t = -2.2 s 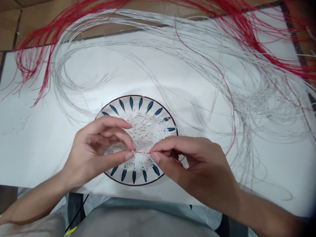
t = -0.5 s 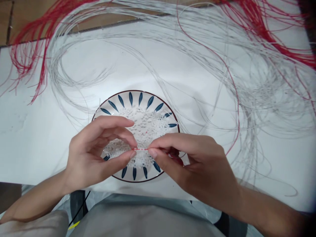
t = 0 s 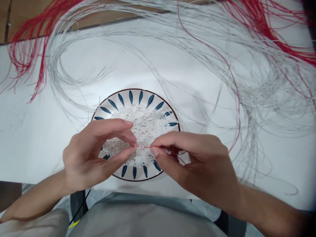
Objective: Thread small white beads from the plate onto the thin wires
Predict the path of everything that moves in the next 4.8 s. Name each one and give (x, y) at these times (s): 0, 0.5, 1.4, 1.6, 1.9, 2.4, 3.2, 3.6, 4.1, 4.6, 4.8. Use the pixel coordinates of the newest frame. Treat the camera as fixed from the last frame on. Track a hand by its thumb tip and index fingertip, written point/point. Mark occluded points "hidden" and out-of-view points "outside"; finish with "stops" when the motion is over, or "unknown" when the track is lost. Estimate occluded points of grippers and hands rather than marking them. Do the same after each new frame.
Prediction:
left hand: (132, 151)/(129, 123) (132, 152)/(129, 124) (133, 156)/(134, 124) (136, 157)/(138, 126) (130, 148)/(140, 121) (128, 137)/(141, 129) (131, 151)/(131, 118) (131, 150)/(131, 120) (132, 151)/(132, 123) stops
right hand: (157, 146)/(153, 154) (158, 148)/(155, 157) (156, 147)/(153, 157) (154, 149)/(150, 159) (153, 150)/(148, 154) (151, 153)/(145, 152) (153, 151)/(151, 157) stops

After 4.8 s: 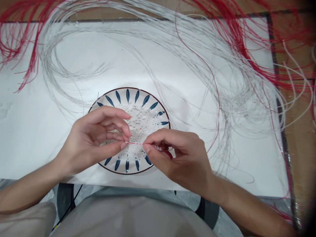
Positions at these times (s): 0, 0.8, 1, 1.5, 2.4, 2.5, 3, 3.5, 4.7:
left hand: (127, 145)/(130, 120) (128, 145)/(129, 122) (127, 147)/(129, 122) (126, 149)/(129, 123) (119, 140)/(133, 118) (118, 133)/(131, 115) (122, 128)/(131, 120) (124, 132)/(136, 129) (128, 142)/(127, 123)

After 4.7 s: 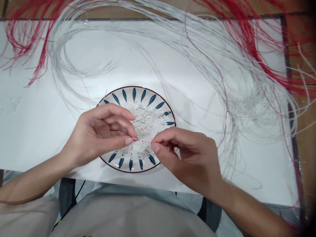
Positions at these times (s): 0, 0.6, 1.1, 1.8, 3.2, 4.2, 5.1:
left hand: (134, 140)/(135, 121) (134, 141)/(134, 119) (134, 141)/(135, 121) (132, 141)/(136, 123) (134, 141)/(135, 122) (134, 145)/(140, 124) (130, 138)/(134, 116)
right hand: (154, 143)/(152, 150) (154, 144)/(152, 150) (155, 143)/(152, 149) (153, 143)/(150, 149) (153, 144)/(150, 150) (153, 145)/(149, 151) (167, 147)/(147, 136)

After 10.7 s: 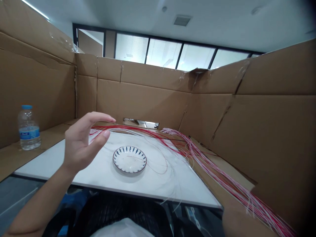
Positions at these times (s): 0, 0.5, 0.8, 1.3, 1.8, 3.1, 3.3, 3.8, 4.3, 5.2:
left hand: (109, 130)/(113, 120) (115, 133)/(119, 125) (124, 141)/(125, 142) (124, 152)/(128, 153) (124, 153)/(127, 152) (124, 160)/(133, 161) (124, 162)/(134, 163) (128, 168)/(134, 165) (128, 165)/(134, 164) (130, 148)/(129, 142)

